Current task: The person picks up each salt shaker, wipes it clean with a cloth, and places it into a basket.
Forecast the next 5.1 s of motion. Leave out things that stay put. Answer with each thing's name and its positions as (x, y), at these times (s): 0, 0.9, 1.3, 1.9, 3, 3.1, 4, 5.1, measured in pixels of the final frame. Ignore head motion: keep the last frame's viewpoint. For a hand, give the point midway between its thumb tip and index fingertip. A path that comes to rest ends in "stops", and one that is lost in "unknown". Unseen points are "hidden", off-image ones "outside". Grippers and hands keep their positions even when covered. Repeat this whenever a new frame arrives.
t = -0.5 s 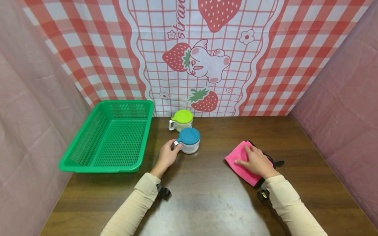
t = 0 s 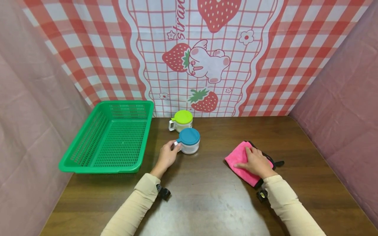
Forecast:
salt shaker with blue lid: (190, 141) (189, 141) (189, 141) (190, 141) (191, 141) (191, 142) (199, 145) (202, 145)
pink cloth with black edge: (245, 163) (247, 163) (248, 164) (249, 164) (245, 164) (244, 163) (236, 164) (219, 171)
left hand: (182, 142) (182, 142) (183, 142) (183, 143) (185, 145) (185, 145) (193, 150) (198, 152)
right hand: (243, 155) (244, 157) (246, 156) (249, 154) (246, 151) (245, 150) (236, 151) (219, 157)

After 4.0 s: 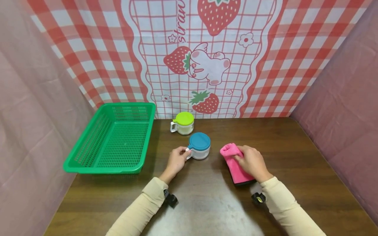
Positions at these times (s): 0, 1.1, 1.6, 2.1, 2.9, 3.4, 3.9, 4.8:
pink cloth with black edge: (236, 165) (220, 171) (214, 171) (212, 174) (214, 173) (211, 171) (212, 176) (219, 168)
right hand: (237, 152) (220, 158) (215, 158) (214, 164) (217, 160) (213, 160) (214, 166) (220, 156)

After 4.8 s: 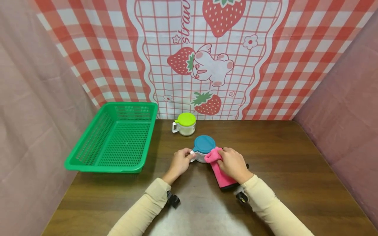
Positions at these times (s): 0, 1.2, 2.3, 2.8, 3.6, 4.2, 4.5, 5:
pink cloth with black edge: (221, 170) (226, 171) (226, 171) (228, 166) (225, 170) (231, 162) (228, 164) (226, 169)
right hand: (222, 158) (225, 156) (224, 158) (227, 154) (224, 159) (229, 151) (225, 153) (225, 160)

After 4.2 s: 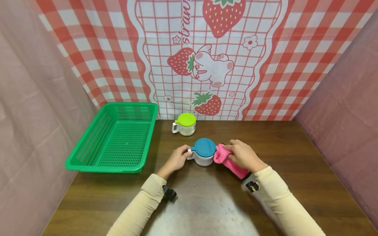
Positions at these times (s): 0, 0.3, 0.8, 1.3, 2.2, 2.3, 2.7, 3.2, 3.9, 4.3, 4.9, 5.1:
pink cloth with black edge: (231, 163) (228, 165) (226, 169) (232, 162) (227, 168) (228, 167) (234, 162) (229, 162) (226, 162) (228, 159) (229, 154) (226, 151)
right hand: (229, 151) (225, 153) (225, 160) (230, 150) (224, 157) (225, 156) (232, 151) (225, 150) (222, 151) (222, 149) (220, 146) (219, 145)

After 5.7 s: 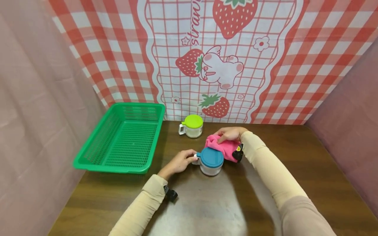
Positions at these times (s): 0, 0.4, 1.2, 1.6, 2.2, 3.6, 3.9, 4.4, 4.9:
pink cloth with black edge: (224, 147) (213, 144) (223, 147) (233, 154) (237, 158) (211, 145) (212, 145) (222, 148) (230, 152)
right hand: (217, 144) (207, 143) (216, 144) (224, 146) (227, 149) (205, 145) (207, 144) (215, 144) (221, 144)

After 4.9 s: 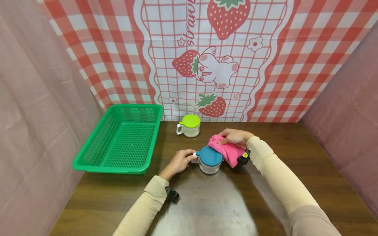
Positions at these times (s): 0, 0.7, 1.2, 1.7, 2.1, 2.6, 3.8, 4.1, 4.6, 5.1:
pink cloth with black edge: (227, 150) (231, 156) (233, 160) (232, 168) (229, 174) (222, 180) (211, 189) (224, 188) (238, 171) (242, 161)
right hand: (218, 143) (224, 144) (228, 150) (229, 156) (228, 160) (223, 168) (213, 176) (221, 174) (235, 156) (238, 148)

